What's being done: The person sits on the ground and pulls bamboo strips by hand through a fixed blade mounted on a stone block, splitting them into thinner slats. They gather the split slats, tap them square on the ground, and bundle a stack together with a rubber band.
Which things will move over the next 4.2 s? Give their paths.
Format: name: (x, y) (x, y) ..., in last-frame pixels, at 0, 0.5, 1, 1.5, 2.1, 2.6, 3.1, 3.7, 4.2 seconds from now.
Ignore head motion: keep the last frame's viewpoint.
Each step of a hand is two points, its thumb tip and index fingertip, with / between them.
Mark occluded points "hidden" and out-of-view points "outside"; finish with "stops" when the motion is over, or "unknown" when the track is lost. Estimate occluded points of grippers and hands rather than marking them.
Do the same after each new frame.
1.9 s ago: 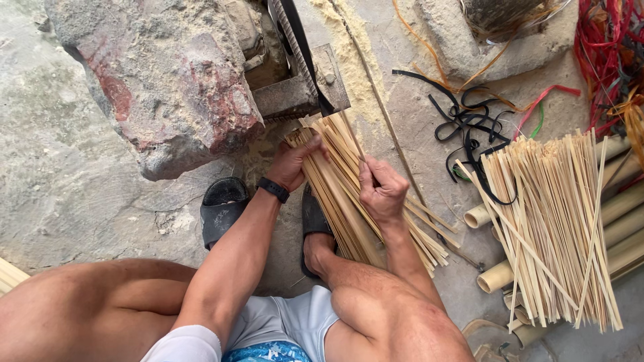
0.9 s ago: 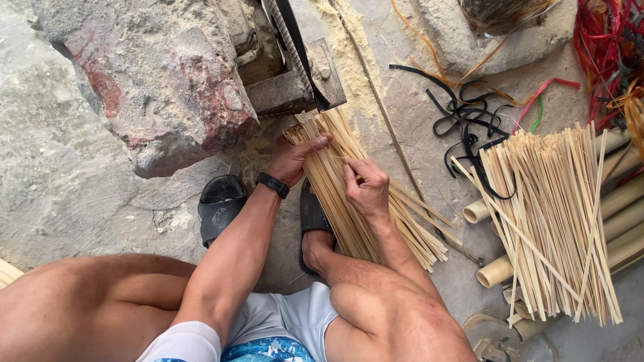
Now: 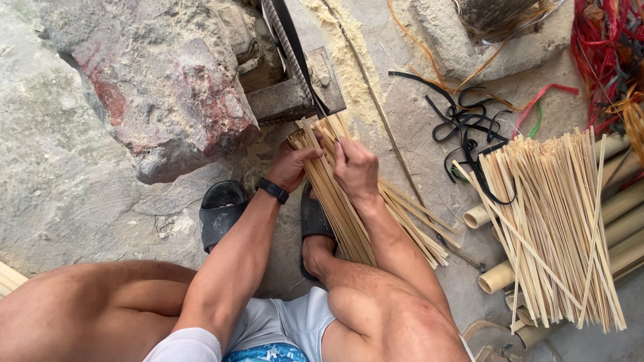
right hand: (338, 144)/(336, 143) (339, 172)/(336, 166) (332, 140)/(333, 140) (339, 146)/(339, 141) (342, 167)/(341, 165) (327, 123)/(327, 126) (343, 148)/(343, 144) (336, 174)/(336, 170) (326, 122)/(326, 122)

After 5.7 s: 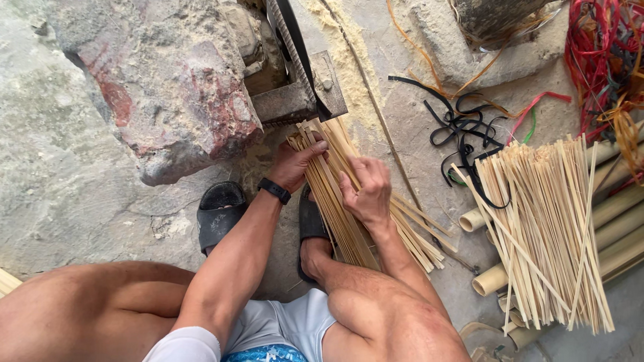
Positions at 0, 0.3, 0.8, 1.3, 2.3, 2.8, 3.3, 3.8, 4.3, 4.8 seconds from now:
left hand: (324, 144)/(323, 137) (324, 149)/(324, 137) (327, 149)/(323, 140) (320, 143)/(318, 137) (327, 151)/(323, 140) (325, 148)/(323, 137) (329, 157)/(328, 139) (328, 154)/(330, 144) (322, 146)/(318, 139) (323, 144)/(317, 136)
right hand: (344, 171)/(351, 159) (333, 142)/(333, 140) (338, 172)/(337, 169) (333, 137)/(334, 139) (340, 179)/(338, 175) (330, 137)/(331, 130) (342, 153)/(341, 149) (342, 178)/(345, 168) (331, 136)/(331, 134) (339, 150)/(338, 143)

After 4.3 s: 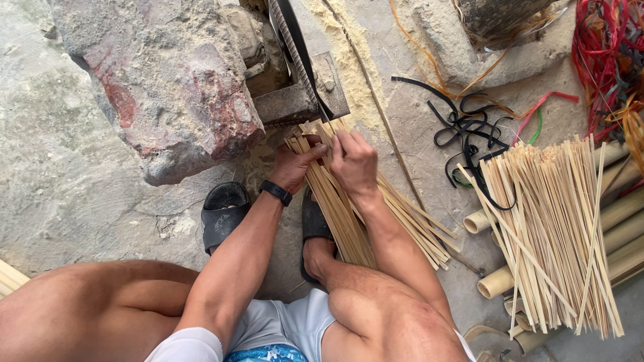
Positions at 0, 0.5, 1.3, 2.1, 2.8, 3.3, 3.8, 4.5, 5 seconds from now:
right hand: (333, 136)/(334, 134) (341, 151)/(341, 144) (337, 141)/(336, 137) (335, 136)/(334, 135) (333, 138)/(333, 134) (346, 169)/(344, 165) (349, 154)/(348, 152) (341, 147)/(340, 146) (342, 148)/(342, 148)

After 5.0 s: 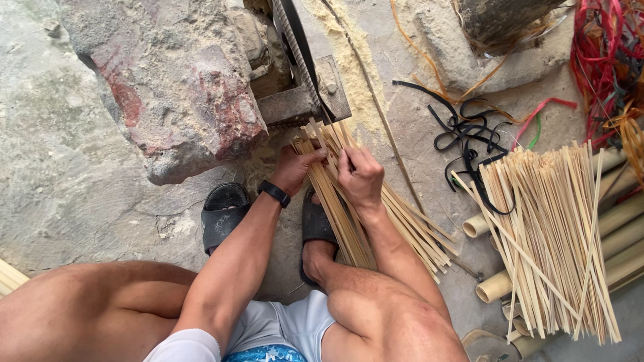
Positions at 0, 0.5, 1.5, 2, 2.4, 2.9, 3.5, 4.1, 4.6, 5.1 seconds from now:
right hand: (343, 151)/(343, 151) (348, 179)/(353, 166) (341, 146)/(341, 142) (343, 175)/(341, 174) (333, 135)/(332, 136) (341, 147)/(340, 146) (348, 163)/(346, 163) (343, 178)/(341, 172) (334, 139)/(335, 139) (346, 157)/(348, 157)

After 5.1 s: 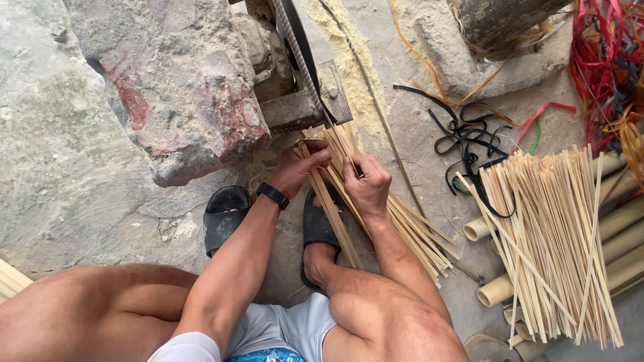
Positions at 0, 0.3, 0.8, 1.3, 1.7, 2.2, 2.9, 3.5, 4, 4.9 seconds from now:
left hand: (327, 152)/(327, 146) (329, 167)/(331, 154) (326, 158)/(329, 144) (324, 151)/(325, 148) (324, 152)/(320, 147) (333, 152)/(333, 144) (334, 159)/(333, 151) (330, 155)/(330, 146) (327, 151)/(329, 143) (331, 159)/(330, 152)
right hand: (348, 160)/(349, 160) (335, 143)/(337, 145) (339, 186)/(339, 181) (349, 171)/(349, 165) (343, 153)/(343, 153) (348, 182)/(352, 172) (349, 182)/(355, 173) (355, 166)/(356, 157) (338, 140)/(338, 139) (335, 144)/(334, 145)

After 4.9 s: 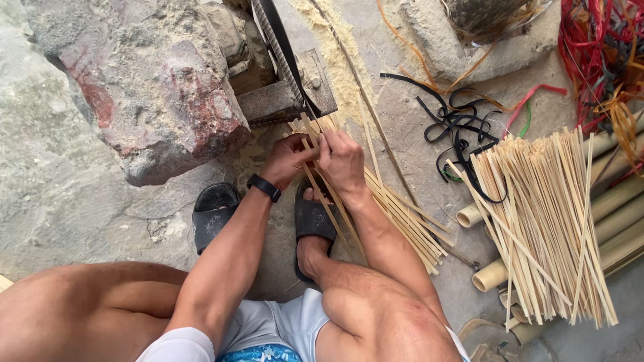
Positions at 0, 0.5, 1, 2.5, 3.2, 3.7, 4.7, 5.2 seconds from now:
bundle of thin bamboo slats: (380, 195) (380, 195) (380, 195) (380, 195) (363, 219) (442, 299) (598, 236) (575, 234)
left hand: (318, 151)/(317, 145) (311, 162)/(313, 141) (317, 147)/(320, 140) (312, 162)/(313, 163) (328, 191)/(327, 190) (410, 231)/(411, 221) (364, 219)/(358, 207) (321, 255)/(322, 231)
right hand: (321, 136)/(321, 137) (328, 145)/(327, 140) (333, 175)/(328, 172) (346, 218)/(386, 167) (356, 233)/(369, 210) (373, 284)/(403, 246) (543, 226)/(608, 217) (487, 174)/(488, 180)

